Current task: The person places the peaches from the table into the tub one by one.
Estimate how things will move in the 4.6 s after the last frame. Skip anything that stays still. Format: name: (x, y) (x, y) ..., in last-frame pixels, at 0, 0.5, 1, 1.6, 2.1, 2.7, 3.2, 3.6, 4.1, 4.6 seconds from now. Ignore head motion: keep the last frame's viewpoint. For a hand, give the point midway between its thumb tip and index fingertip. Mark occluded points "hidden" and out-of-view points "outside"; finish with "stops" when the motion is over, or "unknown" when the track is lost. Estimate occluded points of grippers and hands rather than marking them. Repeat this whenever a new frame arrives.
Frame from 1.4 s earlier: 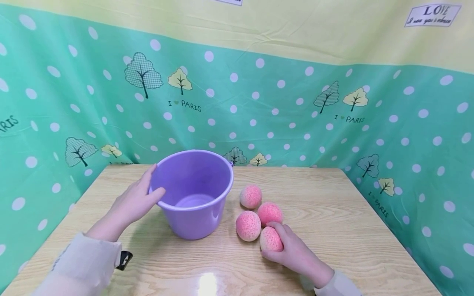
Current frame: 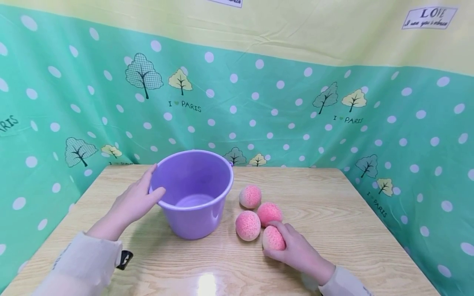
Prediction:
pink peach: (275, 240) (275, 236) (278, 230) (278, 222) (278, 216) (277, 212) (277, 202) (276, 200) (269, 195) (265, 189)
right hand: (262, 239) (263, 236) (268, 228) (267, 221) (267, 216) (265, 210) (266, 201) (265, 199) (258, 195) (253, 189)

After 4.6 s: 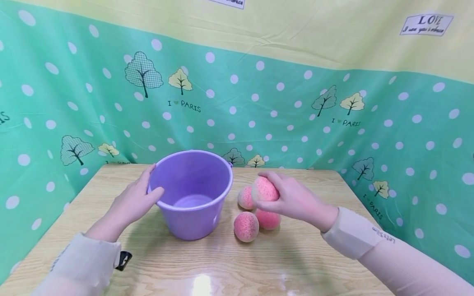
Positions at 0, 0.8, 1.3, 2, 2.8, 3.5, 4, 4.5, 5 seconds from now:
pink peach: (265, 191) (258, 184) (246, 176) (231, 169) (217, 164) (209, 161) (206, 163) (201, 166) (200, 166)
right hand: (254, 190) (247, 182) (235, 176) (221, 171) (208, 165) (200, 160) (198, 160) (191, 165) (189, 165)

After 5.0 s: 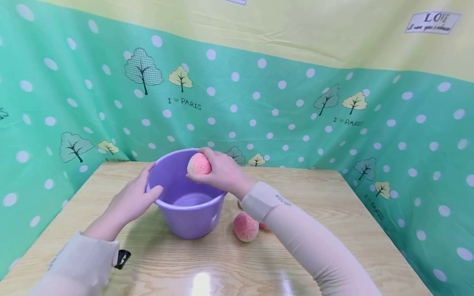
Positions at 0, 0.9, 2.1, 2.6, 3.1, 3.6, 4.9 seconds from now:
pink peach: (199, 167) (191, 166) (193, 207) stops
right hand: (189, 164) (180, 164) (182, 169) (181, 167) (188, 160) (199, 155) (233, 166)

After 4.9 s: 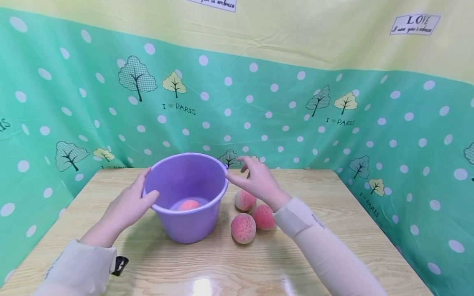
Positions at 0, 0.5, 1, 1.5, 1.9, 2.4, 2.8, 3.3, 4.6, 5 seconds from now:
right hand: (228, 168) (234, 186) (235, 201) (232, 212) (229, 214) (228, 219) (228, 223) (226, 226) (228, 234) (228, 234)

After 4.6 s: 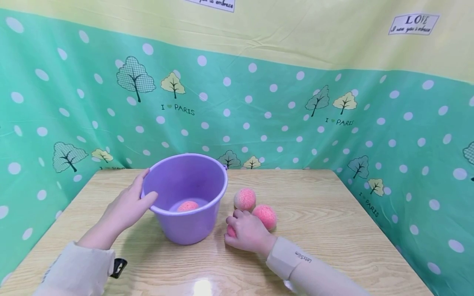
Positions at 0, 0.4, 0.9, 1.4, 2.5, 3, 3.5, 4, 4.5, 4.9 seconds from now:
pink peach: (239, 231) (239, 231) (238, 231) (238, 230) (240, 227) (240, 224) (241, 218) (242, 213) (242, 205) (243, 201)
right hand: (227, 235) (227, 235) (227, 235) (225, 233) (227, 230) (228, 230) (227, 221) (227, 217) (228, 209) (229, 204)

